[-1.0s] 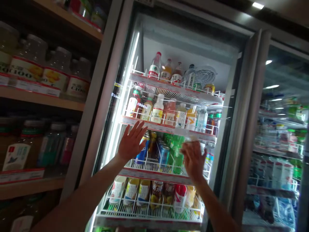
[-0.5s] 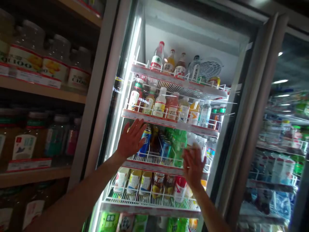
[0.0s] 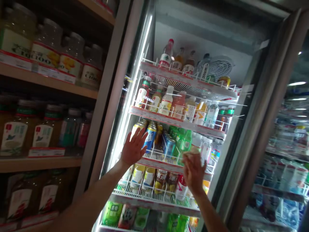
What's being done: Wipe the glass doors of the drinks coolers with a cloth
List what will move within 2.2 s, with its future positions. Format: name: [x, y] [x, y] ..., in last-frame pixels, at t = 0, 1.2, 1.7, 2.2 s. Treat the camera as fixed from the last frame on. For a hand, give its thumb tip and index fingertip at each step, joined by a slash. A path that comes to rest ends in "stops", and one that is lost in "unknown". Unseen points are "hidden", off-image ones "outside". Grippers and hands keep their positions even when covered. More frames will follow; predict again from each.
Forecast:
crumpled white cloth: [191, 157] [219, 172] [203, 151] [188, 132]
left hand: [147, 145]/[149, 133] [142, 152]/[144, 141] [141, 170]/[141, 155] [142, 184]/[140, 166]
right hand: [188, 164]/[186, 156] [211, 174]/[218, 166] unknown

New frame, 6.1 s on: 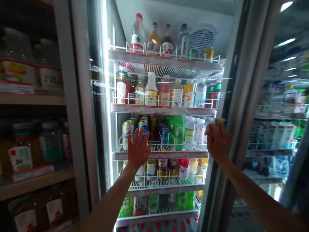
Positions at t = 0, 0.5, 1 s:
crumpled white cloth: [216, 123] [223, 133] [204, 138]
left hand: [150, 144]/[149, 132] [151, 146]/[151, 135] [147, 150]/[150, 139]
right hand: [207, 140]/[207, 129] [214, 145]/[217, 134] [192, 150]/[192, 140]

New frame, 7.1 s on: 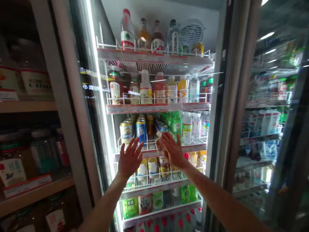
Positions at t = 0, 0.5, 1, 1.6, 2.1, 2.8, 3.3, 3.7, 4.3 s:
crumpled white cloth: [160, 139] [150, 123] [141, 111] [114, 87] [108, 74] [141, 83] [136, 89] [118, 80] [129, 79]
left hand: [142, 152]/[144, 142] [153, 141]/[153, 128] [144, 118]/[144, 108] [130, 97]/[126, 86] [129, 88]/[127, 76] [146, 93]/[146, 85] [142, 97]/[141, 89] [134, 91]/[132, 80] [137, 89]/[134, 75]
right hand: [167, 146]/[162, 136] [154, 136]/[151, 122] [201, 101]/[208, 89] [202, 104]/[208, 89] [204, 106]/[209, 92] [205, 106]/[207, 93] stops

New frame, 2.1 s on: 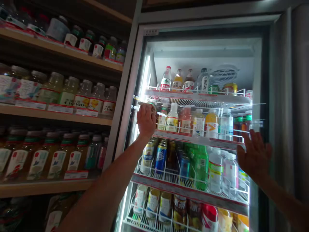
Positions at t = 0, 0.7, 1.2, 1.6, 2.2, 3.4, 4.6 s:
crumpled white cloth: [149, 108] [171, 115] [166, 119] [154, 111] [162, 112] [186, 161] [144, 144]
left hand: [161, 118]/[161, 109] [173, 124]/[174, 117] [169, 126]/[170, 120] [164, 121]/[164, 112] [166, 119]/[167, 109] [180, 166]/[187, 160] [148, 154]/[149, 143]

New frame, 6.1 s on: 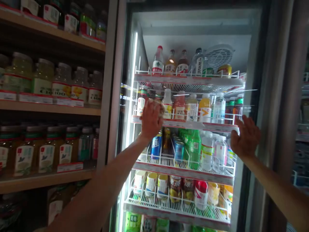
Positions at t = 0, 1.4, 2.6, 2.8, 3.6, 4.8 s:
crumpled white cloth: [157, 108] [161, 100] [150, 96] [181, 111] [155, 90] [149, 87]
left hand: [161, 118]/[161, 106] [168, 114]/[168, 102] [155, 103]/[154, 91] [178, 116]/[182, 107] [158, 96]/[158, 85] [154, 92]/[153, 81]

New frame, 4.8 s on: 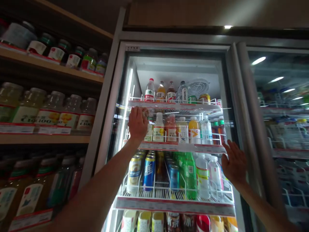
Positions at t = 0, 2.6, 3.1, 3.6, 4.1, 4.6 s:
crumpled white cloth: [143, 113] [163, 121] [188, 129] [194, 146] [201, 168] [215, 179]
left hand: [148, 118]/[147, 109] [153, 146]/[147, 130] [152, 145]/[147, 130] unknown
right hand: [223, 155]/[222, 143] [168, 124]/[163, 117] [190, 138]/[188, 130] unknown

